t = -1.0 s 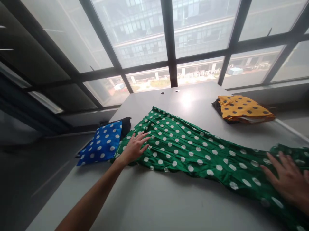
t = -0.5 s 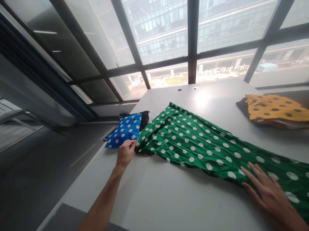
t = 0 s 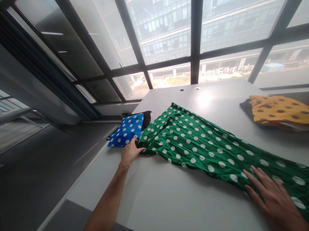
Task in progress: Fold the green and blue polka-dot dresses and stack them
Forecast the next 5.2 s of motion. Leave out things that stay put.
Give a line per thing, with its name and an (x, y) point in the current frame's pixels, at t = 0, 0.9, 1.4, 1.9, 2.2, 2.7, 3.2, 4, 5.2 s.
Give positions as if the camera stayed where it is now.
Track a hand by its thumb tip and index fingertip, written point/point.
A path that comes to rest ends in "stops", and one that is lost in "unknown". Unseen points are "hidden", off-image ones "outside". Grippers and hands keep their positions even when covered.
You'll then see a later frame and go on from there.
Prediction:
green polka-dot dress: (212, 148) (212, 149) (215, 150) (223, 159) (227, 162) (232, 165) (232, 165) (232, 165) (220, 170)
left hand: (144, 148)/(137, 142) (141, 145)/(139, 148) (131, 136)/(130, 143) (141, 142)/(142, 146) (139, 143)/(139, 140) (182, 133)/(181, 126) (182, 133)/(185, 126) (215, 145)/(217, 136) (247, 169)/(252, 157)
right hand: (248, 188)/(243, 173) (249, 189)/(243, 173) (250, 192)/(244, 173) (266, 210)/(255, 186) (279, 223)/(266, 197) (243, 184)/(239, 167) (243, 186)/(239, 168) outside outside

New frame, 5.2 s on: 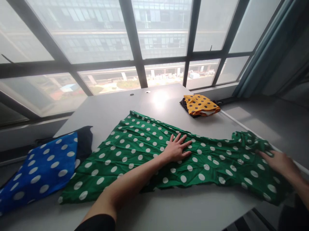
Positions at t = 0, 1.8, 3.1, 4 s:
green polka-dot dress: (176, 164) (160, 152) (162, 156) (143, 162)
left hand: (192, 153)/(193, 142) (145, 136)/(149, 138) (143, 170)/(140, 156) (97, 161)/(98, 151)
right hand: (259, 150)/(264, 154) (140, 163)/(135, 157) (165, 124)/(165, 124) (127, 120)/(128, 119)

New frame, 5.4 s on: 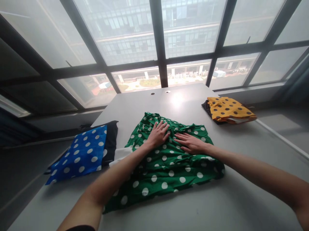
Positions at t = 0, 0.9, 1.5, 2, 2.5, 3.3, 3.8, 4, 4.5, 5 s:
left hand: (169, 133)/(169, 125) (169, 140)/(169, 131) unknown
right hand: (181, 148)/(173, 141) (214, 161)/(205, 145) (219, 159)/(215, 142) (171, 143)/(175, 134) (211, 151)/(215, 142) (187, 133)/(187, 125) unknown

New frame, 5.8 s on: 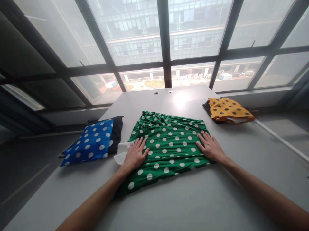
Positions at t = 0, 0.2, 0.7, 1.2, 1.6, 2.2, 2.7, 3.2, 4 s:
left hand: (149, 148)/(147, 139) (147, 148)/(145, 139) (147, 148)/(145, 139) (147, 148)/(145, 139) (147, 148)/(145, 139) (150, 152)/(145, 140) (160, 168)/(163, 153) (170, 153)/(172, 142) (165, 123)/(164, 119)
right hand: (197, 143)/(198, 134) (210, 139)/(208, 134) (220, 156)/(219, 156) (221, 160)/(221, 162) (207, 129)/(203, 127) (199, 145)/(199, 137) (199, 146)/(199, 137) (188, 145)/(186, 137) (181, 148)/(181, 138)

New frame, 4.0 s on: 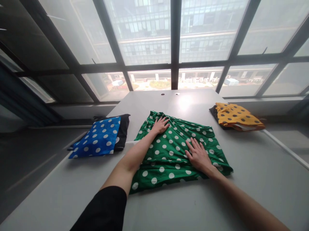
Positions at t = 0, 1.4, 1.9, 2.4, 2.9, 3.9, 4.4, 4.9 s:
green polka-dot dress: (176, 151) (176, 151) (175, 152) (176, 150) hidden (162, 148) (160, 152) (161, 151)
left hand: (171, 124)/(170, 119) (154, 152)/(155, 142) (153, 152)/(155, 142) (154, 151)/(155, 142) (153, 151)/(155, 143) (187, 147)/(176, 132) (149, 152)/(150, 145) (153, 153)/(146, 141)
right hand: (187, 150)/(186, 141) (187, 149)/(189, 139) (203, 136)/(202, 131) (213, 140)/(217, 142) unknown

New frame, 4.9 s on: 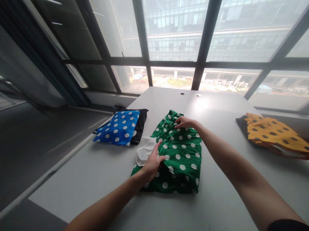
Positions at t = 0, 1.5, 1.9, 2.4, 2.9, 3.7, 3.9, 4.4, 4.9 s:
green polka-dot dress: (175, 154) (171, 155) (171, 155) (171, 155) (171, 155) (171, 155) (171, 155) (181, 169) (183, 169)
left hand: (169, 156)/(162, 140) (166, 160)/(167, 147) (166, 160)/(167, 147) (174, 168)/(174, 153) (191, 143)/(192, 135) (189, 141)/(190, 133) stops
right hand: (174, 128)/(175, 124) (161, 131)/(160, 124) (173, 124)/(172, 118) (181, 139)/(180, 131) (194, 142)/(191, 133) (200, 133)/(201, 128) (189, 141)/(192, 132) (202, 126)/(204, 123) (209, 124)/(207, 125)

